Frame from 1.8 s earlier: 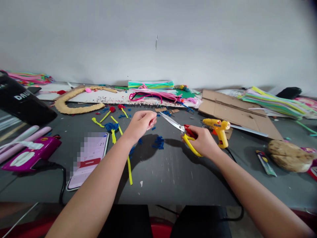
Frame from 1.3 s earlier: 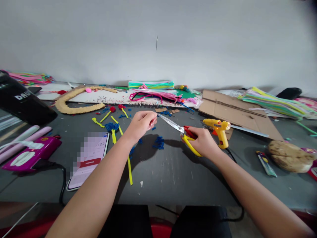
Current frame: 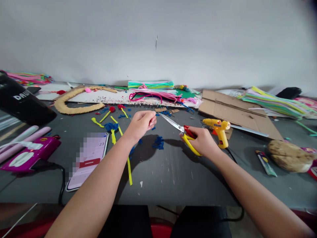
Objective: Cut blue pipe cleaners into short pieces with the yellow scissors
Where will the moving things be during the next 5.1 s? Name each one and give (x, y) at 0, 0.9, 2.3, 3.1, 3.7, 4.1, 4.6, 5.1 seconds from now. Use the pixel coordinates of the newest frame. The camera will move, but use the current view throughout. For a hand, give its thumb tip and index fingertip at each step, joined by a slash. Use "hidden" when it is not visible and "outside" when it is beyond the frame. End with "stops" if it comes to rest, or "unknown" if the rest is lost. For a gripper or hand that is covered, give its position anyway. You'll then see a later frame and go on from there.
blue pipe cleaner: (157, 114) (156, 115) (154, 118) (154, 118) (154, 114) (156, 114) (157, 119) (158, 121)
right hand: (186, 138)/(191, 139) (185, 138)/(189, 138) (189, 130)/(190, 130) (191, 132)/(190, 130) (187, 137)/(191, 137) (188, 139)/(194, 139) (188, 140)/(194, 139) (187, 140)/(191, 140)

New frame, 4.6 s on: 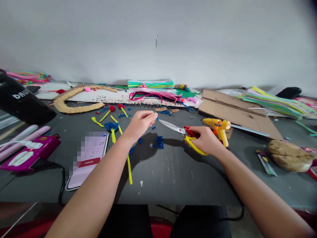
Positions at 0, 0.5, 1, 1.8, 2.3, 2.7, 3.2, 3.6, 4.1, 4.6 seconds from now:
left hand: (159, 115)/(149, 124) (159, 116)/(149, 125) (159, 116)/(149, 125) (158, 114)/(150, 124) (158, 115)/(159, 116) (158, 117)/(157, 121) (159, 116)/(159, 120) (152, 117)/(156, 118) (156, 134)/(158, 134) (156, 130)/(157, 131)

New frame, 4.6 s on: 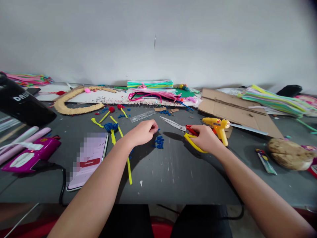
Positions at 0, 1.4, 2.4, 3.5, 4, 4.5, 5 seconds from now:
yellow and red scissors: (183, 129) (183, 131) (183, 132) (184, 126) (184, 124) (202, 131) (211, 143)
short blue pipe cleaner piece: (159, 132) (157, 118) (159, 122) hidden hidden hidden hidden
short blue pipe cleaner piece: hidden hidden hidden hidden (160, 135) (163, 127) (166, 126)
left hand: (156, 130)/(156, 131) (157, 119)/(157, 117) (157, 122)/(158, 122) (159, 132)/(155, 136) (158, 135)/(157, 137) (162, 129)/(161, 126) (166, 124)/(166, 126)
right hand: (191, 138)/(196, 137) (187, 139)/(194, 140) (188, 139)/(193, 141) (191, 135)/(196, 135) (189, 133)/(190, 131) (207, 140)/(217, 142) (207, 155)/(224, 158)

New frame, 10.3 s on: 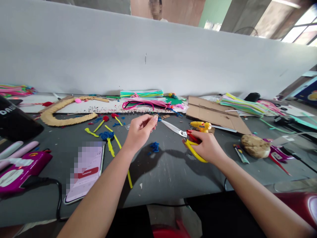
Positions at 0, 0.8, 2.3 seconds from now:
left hand: (159, 117)/(156, 127) (158, 118)/(155, 128) (135, 115)/(136, 128)
right hand: (187, 143)/(196, 145) (186, 144)/(196, 144) (181, 143)/(192, 144)

